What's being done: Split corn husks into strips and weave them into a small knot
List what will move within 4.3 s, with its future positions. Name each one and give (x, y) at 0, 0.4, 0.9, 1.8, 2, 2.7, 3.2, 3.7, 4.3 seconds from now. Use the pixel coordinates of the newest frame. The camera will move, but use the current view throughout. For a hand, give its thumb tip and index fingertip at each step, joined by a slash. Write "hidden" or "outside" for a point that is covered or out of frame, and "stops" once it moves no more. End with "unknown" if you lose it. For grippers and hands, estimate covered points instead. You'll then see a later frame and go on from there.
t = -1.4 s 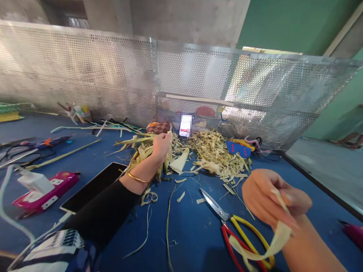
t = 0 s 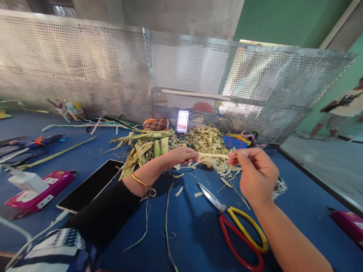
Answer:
long split corn husk strips: (213, 156) (189, 187) (190, 202) (190, 212) stops
wide pale corn husk: (177, 165) (177, 159) (179, 156) (210, 154) (208, 151) (211, 153) (211, 154) (215, 152) (214, 154)
left hand: (202, 155)/(197, 163) (184, 152)/(184, 155) (179, 161)/(176, 160) (208, 160)/(206, 157) (207, 157)/(204, 155) (207, 160)/(206, 158) (207, 154)/(206, 157) (214, 159)/(212, 161) (208, 155)/(204, 156)
right hand: (239, 155)/(237, 158) (191, 209)/(191, 216) (176, 236)/(180, 223) (215, 157)/(215, 156) (212, 161)/(213, 163) (210, 161)/(212, 166) (210, 162)/(211, 167) (203, 172)/(200, 173) (210, 160)/(210, 163)

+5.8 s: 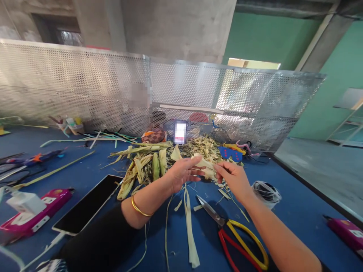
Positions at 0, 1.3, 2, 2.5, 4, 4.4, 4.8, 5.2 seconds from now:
wide pale corn husk: (205, 165) (200, 163) (200, 176) (204, 184) (201, 177) (198, 173) (201, 181) (203, 178)
left hand: (201, 155)/(204, 164) (198, 161)/(200, 157) (211, 174)/(204, 170) (209, 170)/(206, 171) (207, 184)/(205, 182) (206, 176)/(202, 181) (212, 187)/(208, 189) (207, 181)/(203, 185)
right hand: (212, 165)/(215, 175) (212, 174)/(220, 187) (209, 171)/(209, 171) (212, 170)/(214, 175) (218, 175)/(224, 182) (224, 165)/(228, 168) (206, 174)/(210, 180) (224, 173)/(225, 180)

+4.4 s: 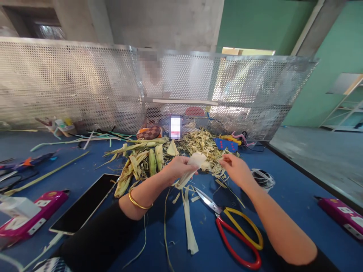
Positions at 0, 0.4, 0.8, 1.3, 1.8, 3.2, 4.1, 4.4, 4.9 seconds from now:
scissors with red and yellow handles: (223, 215) (223, 215) (223, 215) (221, 213) (236, 199) (230, 194) (225, 197) stops
wide pale corn husk: (193, 165) (196, 173) (198, 170) (194, 164) (195, 164) (189, 176) (194, 178) (201, 182) (199, 186)
left hand: (201, 168)/(197, 173) (207, 178)/(203, 180) (202, 172)/(199, 177) (200, 161)/(198, 170) (201, 164)/(199, 167) (202, 168)/(202, 169) (202, 160)/(201, 162) (204, 160)/(204, 167) (208, 163)/(208, 169)
right hand: (219, 156)/(223, 158) (201, 166)/(205, 171) (218, 164)/(220, 170) (245, 235)/(223, 206) (236, 214)/(229, 191) (227, 199)/(224, 187) (202, 158)/(204, 161) (205, 161)/(207, 165) (208, 162)/(208, 167)

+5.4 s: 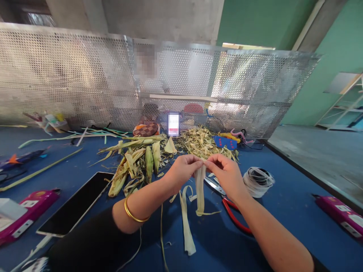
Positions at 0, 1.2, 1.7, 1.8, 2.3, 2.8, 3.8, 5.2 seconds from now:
wide pale corn husk: (200, 184) (180, 163) (161, 151) (159, 149) (194, 181) (200, 182) (199, 183) (163, 151)
left hand: (205, 162)/(205, 167) (180, 145)/(181, 149) unknown
right hand: (205, 162)/(207, 166) (274, 221)/(266, 216) (320, 196)/(299, 199) (271, 155)/(269, 164) (202, 164)/(201, 158) (200, 166)/(203, 164) (206, 162)/(207, 166) (245, 240)/(244, 243)

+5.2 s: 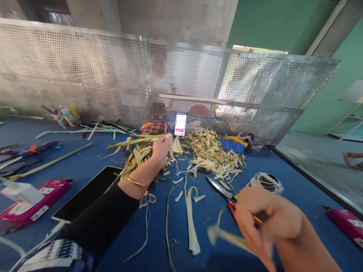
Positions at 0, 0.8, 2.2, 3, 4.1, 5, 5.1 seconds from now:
wide pale corn husk: (171, 150) (209, 185) (221, 154) (203, 163) (187, 175) (198, 186) (197, 186)
left hand: (172, 137)/(171, 142) (216, 167)/(218, 172) (205, 152)/(213, 167) (198, 151)/(203, 157) (189, 151)/(192, 150) (198, 159)/(198, 158) (197, 158)/(196, 158)
right hand: (258, 243)/(255, 247) (215, 163)/(215, 165) (239, 157)/(237, 160) (204, 169)/(206, 182) (200, 206)/(200, 212) (198, 184)/(204, 188) (197, 186)/(203, 190)

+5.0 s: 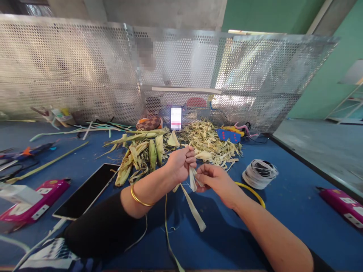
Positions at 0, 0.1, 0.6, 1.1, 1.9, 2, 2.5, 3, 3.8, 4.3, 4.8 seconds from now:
long split corn husk strips: (192, 207) (192, 207) (192, 207) (192, 207) (198, 184) (208, 165) (202, 172) (193, 167) (191, 174) (206, 158) (210, 155)
wide pale corn husk: (193, 177) (192, 177) (204, 157) (205, 156) (184, 171) (185, 173) (196, 174) (193, 167) (190, 174) (205, 159) (208, 155)
left hand: (192, 150)/(192, 150) (192, 150)/(190, 149) (208, 155)/(207, 165) (212, 162)/(211, 175) (186, 143)/(186, 144) (188, 146)/(191, 147) (196, 150)/(202, 153) (188, 143)/(192, 144) (191, 146)/(190, 149) (209, 166)/(207, 175) (209, 157)/(209, 168)
right hand: (192, 175)/(199, 178) (192, 176)/(198, 180) (206, 158)/(205, 160) (209, 157)/(213, 163) (199, 177)/(200, 182) (206, 162)/(207, 168) (198, 165)/(201, 170) (196, 170)/(199, 175) (191, 175)/(195, 189) (205, 160)/(204, 164) (210, 154)/(213, 162)

